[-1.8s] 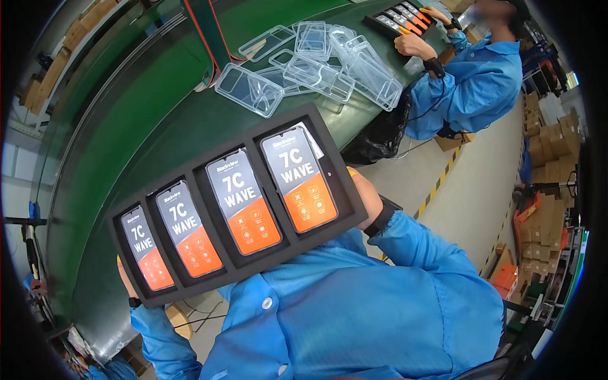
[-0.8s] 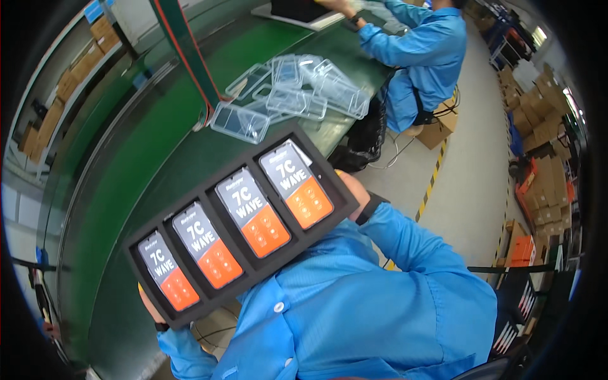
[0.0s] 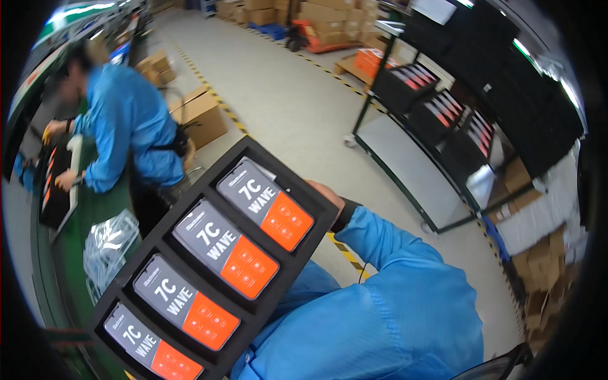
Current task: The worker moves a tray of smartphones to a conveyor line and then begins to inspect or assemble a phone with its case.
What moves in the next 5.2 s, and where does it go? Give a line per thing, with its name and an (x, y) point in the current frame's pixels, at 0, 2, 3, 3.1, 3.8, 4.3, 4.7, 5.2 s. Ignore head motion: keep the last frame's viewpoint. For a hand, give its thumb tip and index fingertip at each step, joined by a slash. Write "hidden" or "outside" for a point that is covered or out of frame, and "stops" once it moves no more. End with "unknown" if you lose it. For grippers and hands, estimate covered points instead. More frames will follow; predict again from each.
black foam tray stack of smartphones: (207, 272) (304, 348) (351, 293) (347, 299) (299, 324) (313, 335) (310, 333) (308, 346)
left hand: (152, 326)/(157, 312) (153, 227)/(190, 244) (152, 256)/(185, 263) (152, 265)/(184, 271) (149, 293)/(178, 299) (167, 316)/(192, 318) (165, 327)/(194, 327) (149, 298)/(179, 308)
right hand: (296, 188)/(282, 188) (427, 379)/(422, 367) (477, 243)/(462, 244) (468, 236)/(454, 240) (442, 257)/(425, 266) (436, 258)/(419, 270) (434, 247)/(422, 263) (449, 287)/(433, 298)

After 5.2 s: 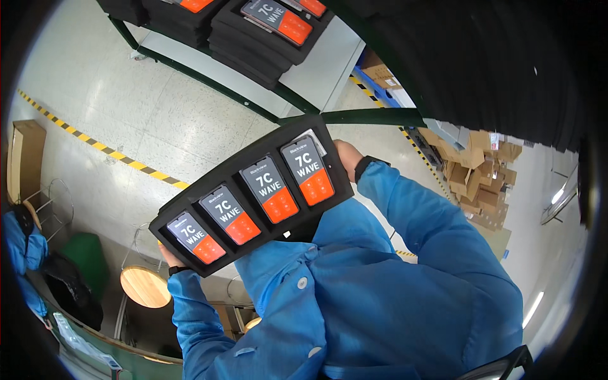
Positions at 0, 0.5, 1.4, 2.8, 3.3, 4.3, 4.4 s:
black foam tray stack of smartphones: (250, 200) (247, 197) (250, 191) (254, 193) (253, 189) (238, 195) (236, 193)
left hand: (157, 234)/(172, 221) (164, 238)/(178, 224) (185, 228)/(192, 216) (188, 236)/(196, 221) (186, 228)/(195, 212) (156, 253)/(166, 231) (155, 253)/(164, 231)
right hand: (324, 147)/(314, 153) (325, 130)/(312, 140) (313, 109)/(299, 119) (301, 98)/(293, 107) (305, 97)/(295, 104) (288, 113)/(277, 123) (288, 112)/(276, 122)

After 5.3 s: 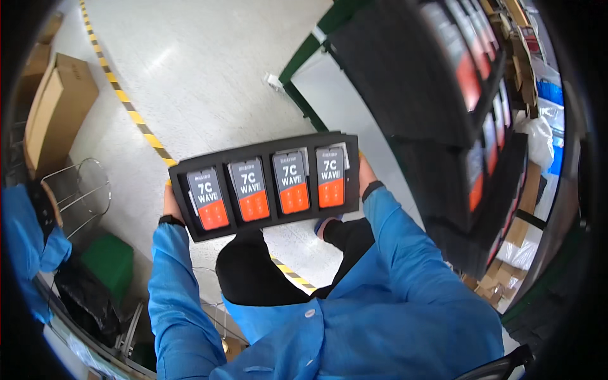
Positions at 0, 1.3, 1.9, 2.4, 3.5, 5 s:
black foam tray stack of smartphones: (271, 185) (241, 180) (229, 181) (287, 132) (208, 125) (279, 112)
left hand: (166, 180)/(186, 176) (174, 188)/(193, 185) (176, 193)/(195, 189) (203, 172)/(222, 168) (255, 173)/(256, 166) unknown
right hand: (354, 149)/(336, 151) (382, 177)/(369, 182) (354, 190)/(345, 190) (356, 158)/(338, 162) (345, 223)/(333, 217) (357, 138)/(349, 141)

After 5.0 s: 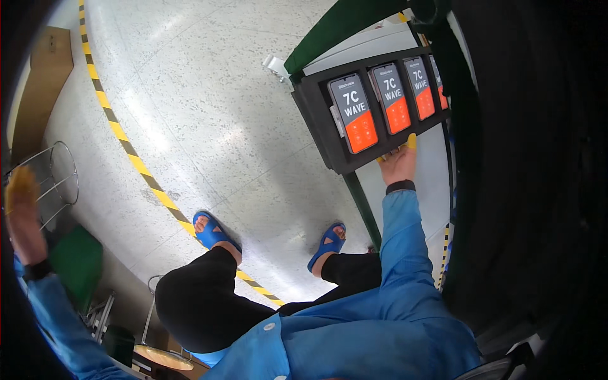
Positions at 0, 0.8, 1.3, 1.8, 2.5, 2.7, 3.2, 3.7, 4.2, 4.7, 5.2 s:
black foam tray stack of smartphones: (395, 97) (375, 88) (374, 88) (354, 99) (370, 140) (370, 140) (370, 140) hidden hidden hidden hidden
right hand: (413, 138)/(398, 133) (401, 132)/(388, 128) (400, 147)/(385, 144) (359, 178)/(367, 171) (333, 223)/(328, 224) (299, 270)/(300, 272) (300, 240)/(314, 233) (143, 213)/(163, 198) outside/(143, 374) (86, 338)/(84, 333) (116, 373)/(115, 372)

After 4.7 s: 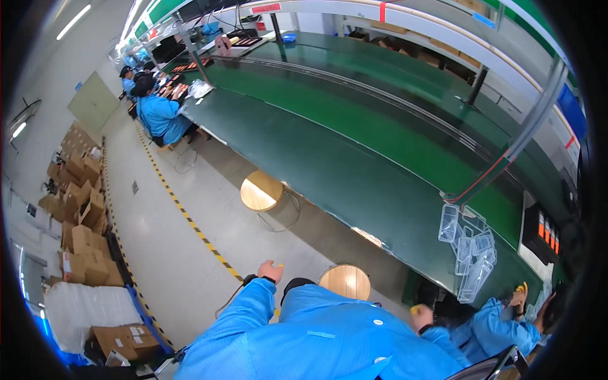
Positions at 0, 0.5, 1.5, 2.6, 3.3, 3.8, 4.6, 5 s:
left hand: (283, 268)/(274, 262) (334, 202)/(331, 191) (340, 184)/(334, 173) (331, 176)/(327, 167) (329, 176)/(325, 169) (329, 176)/(327, 170) (377, 224)/(368, 203) (380, 193)/(389, 185)
right hand: (412, 311)/(414, 310) (405, 243)/(407, 240) (397, 217)/(400, 210) (394, 215)/(395, 211) stops

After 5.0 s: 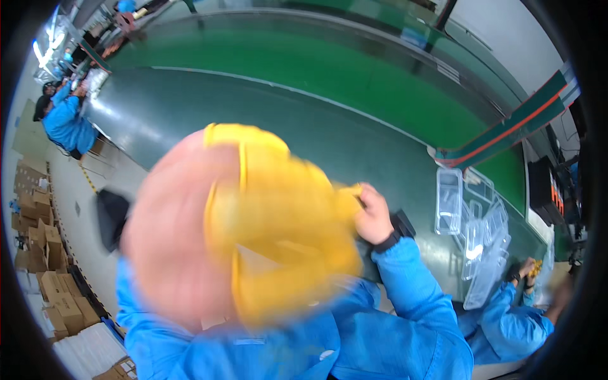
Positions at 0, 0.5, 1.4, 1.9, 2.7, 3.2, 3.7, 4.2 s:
left hand: (280, 216)/(304, 185) (239, 158)/(229, 145) (241, 158)/(230, 146) (232, 161)/(225, 149) (226, 156)/(220, 146) stops
right hand: (348, 200)/(344, 196) (352, 203)/(349, 198) (354, 201)/(350, 198) (341, 207)/(338, 202) (335, 205)/(335, 200) stops

